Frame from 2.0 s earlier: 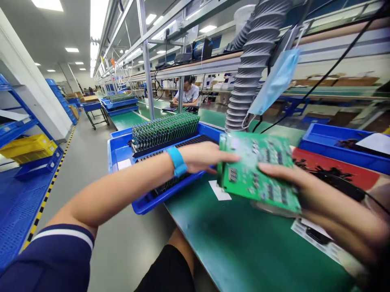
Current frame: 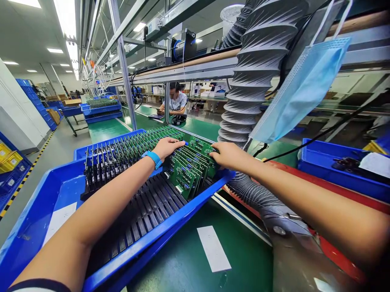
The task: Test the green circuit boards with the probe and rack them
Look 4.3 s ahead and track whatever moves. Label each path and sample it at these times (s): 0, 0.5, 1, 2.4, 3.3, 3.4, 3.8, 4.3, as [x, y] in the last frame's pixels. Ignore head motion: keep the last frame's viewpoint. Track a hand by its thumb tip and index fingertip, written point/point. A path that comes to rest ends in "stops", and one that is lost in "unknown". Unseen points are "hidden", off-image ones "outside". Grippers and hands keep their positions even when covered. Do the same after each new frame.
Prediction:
left hand: [182, 141]/[181, 143] [182, 141]/[181, 143] [181, 138]/[180, 143] [183, 148]/[180, 150] [184, 151]/[181, 153] [184, 152]/[181, 154] [181, 147]/[182, 150] [181, 145]/[180, 150]
right hand: [210, 153]/[208, 154] [205, 150]/[207, 148] [217, 156]/[219, 166] [216, 157]/[222, 167] [213, 160]/[216, 164] [213, 161]/[215, 166] [215, 150]/[218, 154] [204, 162]/[204, 165]

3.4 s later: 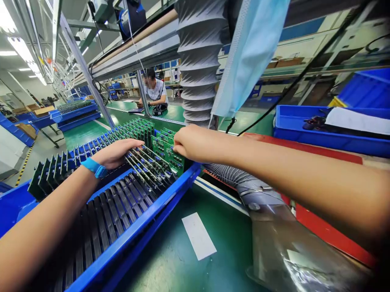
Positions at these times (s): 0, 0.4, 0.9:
right hand: [177, 148]/[182, 153] [173, 136]/[180, 140] [167, 151]/[169, 155]

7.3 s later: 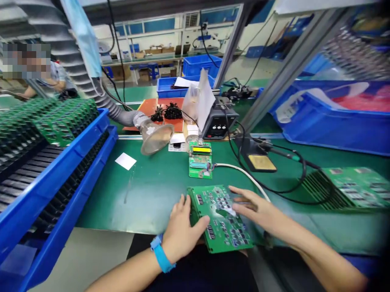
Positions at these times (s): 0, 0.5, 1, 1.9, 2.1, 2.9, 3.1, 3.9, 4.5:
test probe with white cable: [267, 237] [277, 210] [247, 182] [241, 182] [242, 182] [245, 185] [246, 185] [246, 185] [265, 214]
right hand: [233, 204]/[229, 193] [258, 207]/[261, 207] [232, 183]/[235, 179] [228, 183]/[231, 183] [230, 183]/[232, 183] [232, 185]/[232, 183] [231, 185]/[231, 183] [232, 185]/[233, 184] [248, 214]/[249, 209]

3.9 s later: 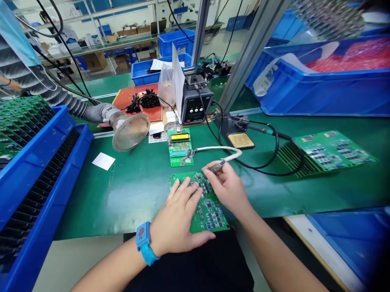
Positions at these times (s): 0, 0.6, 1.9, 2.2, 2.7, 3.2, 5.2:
test probe with white cable: [216, 168] [234, 195] [235, 200] [242, 205] [239, 202] [235, 198] hidden
left hand: [212, 239]/[205, 191] [209, 235]/[204, 190] [206, 229]/[210, 193] [198, 225]/[207, 193] [202, 236]/[201, 191] [218, 248]/[202, 187] unknown
right hand: [205, 170]/[207, 168] [221, 197]/[222, 191] [221, 202]/[218, 199] [221, 206]/[221, 202] [222, 204]/[220, 200] [221, 200]/[219, 197] unknown

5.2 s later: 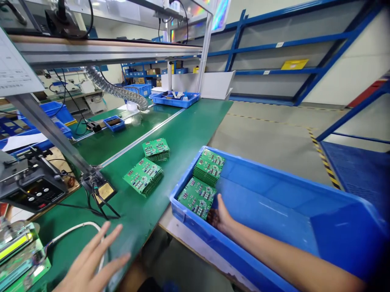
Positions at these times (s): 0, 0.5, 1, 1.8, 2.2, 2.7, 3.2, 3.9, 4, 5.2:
test probe with white cable: hidden outside outside [26, 279] [25, 283] [23, 285] [23, 287] [27, 285] [27, 284] outside

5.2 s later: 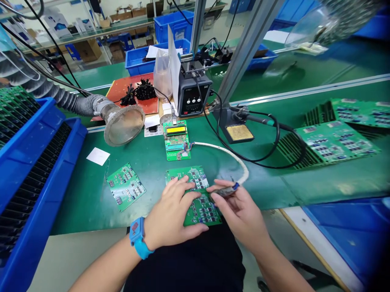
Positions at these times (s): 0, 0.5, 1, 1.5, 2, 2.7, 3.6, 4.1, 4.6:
green circuit board: [194, 196] [194, 196] [194, 196] [194, 196] [194, 196] [194, 196] [126, 190] [123, 191] [123, 191]
test probe with white cable: [227, 191] [223, 194] [226, 194] [225, 194] [225, 194] [226, 194] [211, 163] [207, 162] [204, 163]
left hand: [205, 230]/[202, 196] [207, 231]/[203, 196] [206, 233]/[200, 184] [210, 246]/[194, 179] [208, 241]/[194, 179] [206, 242]/[194, 179] [138, 206]/[127, 176] [207, 233]/[197, 183] [206, 231]/[195, 183]
right hand: [214, 194]/[214, 183] [210, 194]/[209, 189] [213, 195]/[211, 191] [213, 194]/[212, 190] [213, 195]/[212, 190] [213, 195]/[213, 190] [202, 165]/[202, 158] [198, 166]/[198, 158] [196, 166]/[197, 160]

